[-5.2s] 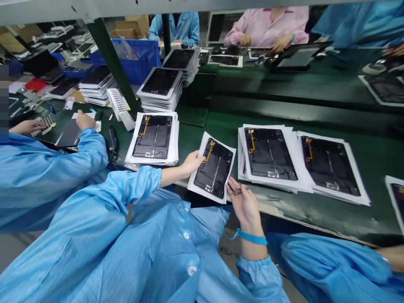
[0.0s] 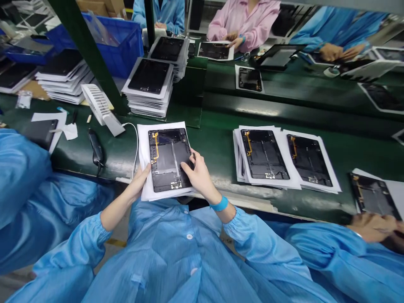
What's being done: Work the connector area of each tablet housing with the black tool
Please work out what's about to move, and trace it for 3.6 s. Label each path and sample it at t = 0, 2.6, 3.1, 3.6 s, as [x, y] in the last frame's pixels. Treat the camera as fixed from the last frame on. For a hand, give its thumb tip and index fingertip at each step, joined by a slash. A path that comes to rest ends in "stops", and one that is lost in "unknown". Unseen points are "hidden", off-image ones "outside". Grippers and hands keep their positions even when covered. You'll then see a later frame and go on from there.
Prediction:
black tablet housing on white sheet: [170, 159] [209, 52] [228, 52] [271, 53]
stack of tablet housings with white sheets: [165, 164] [207, 62] [224, 62] [264, 62]
right hand: [181, 163]/[185, 159] [216, 52]/[213, 62] unknown

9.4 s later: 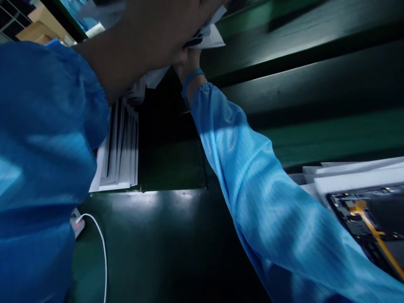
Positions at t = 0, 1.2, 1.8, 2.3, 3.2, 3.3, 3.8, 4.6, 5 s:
black pry tool: hidden hidden hidden hidden outside outside outside outside [258, 282]
black tablet housing on white sheet: hidden [152, 49] outside outside outside outside outside outside hidden
stack of tablet housings with white sheets: [183, 38] [151, 65] [157, 7] [157, 7] [157, 7] [157, 7] [157, 7] [157, 7] hidden
black tablet housing on white sheet: [376, 227] [376, 227] [376, 227] [376, 227] [376, 227] outside outside [183, 237] [180, 232]
left hand: [206, 48]/outside [174, 101]/[188, 96] [166, 96]/[161, 99] unknown

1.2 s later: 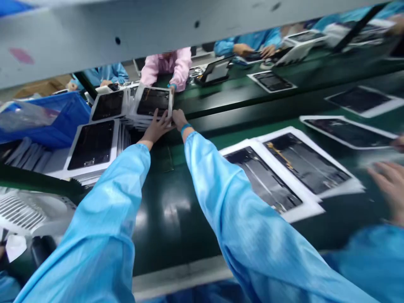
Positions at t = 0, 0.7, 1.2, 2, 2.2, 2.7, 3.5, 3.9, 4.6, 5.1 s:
black pry tool: hidden hidden hidden [327, 263] [316, 248] [327, 239] outside [227, 274] [208, 246] [207, 255]
black tablet housing on white sheet: [153, 102] [157, 81] [157, 81] [157, 81] [157, 81] [157, 81] [157, 81] hidden hidden hidden
stack of tablet housings with white sheets: [151, 109] [158, 89] [158, 89] [158, 89] [158, 89] [158, 89] [158, 89] hidden hidden hidden
black tablet housing on white sheet: [262, 178] [262, 178] [262, 178] [262, 178] [291, 218] [285, 222] [168, 245] [165, 241] [170, 221] [170, 221]
left hand: [166, 131]/[177, 129] [160, 127]/[156, 129] unknown

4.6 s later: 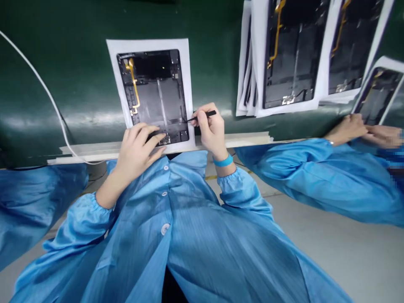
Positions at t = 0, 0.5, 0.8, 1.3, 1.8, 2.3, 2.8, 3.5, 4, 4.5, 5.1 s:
black pry tool: [202, 116] [197, 125] [200, 127] [194, 131] [192, 133] [188, 132] [188, 130] [194, 125] [203, 122] stops
left hand: [164, 146]/[163, 136] [169, 145]/[171, 139] [169, 146]/[170, 139] [169, 147]/[168, 141] [171, 148]/[167, 138] [167, 149]/[166, 140] [171, 149]/[164, 140] [173, 149]/[168, 136] [171, 149]/[173, 135] [175, 146]/[176, 134] [171, 146]/[178, 133]
right hand: [202, 111]/[195, 118] [190, 124]/[185, 130] [194, 124]/[188, 131] [187, 130]/[179, 135] [185, 131]/[178, 137] [182, 132]/[174, 135] [182, 130]/[174, 135] [191, 124]/[181, 130] [200, 118]/[191, 127] stops

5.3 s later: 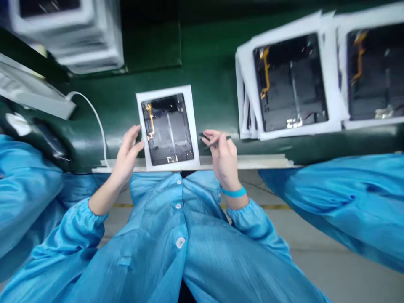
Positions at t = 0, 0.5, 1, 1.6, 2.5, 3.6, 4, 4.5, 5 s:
black pry tool: [218, 137] [179, 144] [267, 142] [280, 158] hidden [231, 136] [229, 136] [228, 141] [225, 148]
black tablet housing on white sheet: [167, 130] [147, 128] [140, 116] stops
black tablet housing on white sheet: [290, 82] [290, 82] [290, 82] [296, 74] [200, 126] [204, 113] stops
left hand: [146, 140]/[143, 126] [133, 116]/[132, 119] [206, 57]/[199, 56] [267, 25]/[257, 33] [182, 65]/[175, 63] [195, 154]/[195, 149] [199, 154]/[202, 150] [197, 155]/[203, 152] [195, 155]/[202, 152]
right hand: [222, 130]/[209, 144] [183, 126]/[180, 142] [290, 135]/[249, 149] [298, 151]/[261, 161] unknown

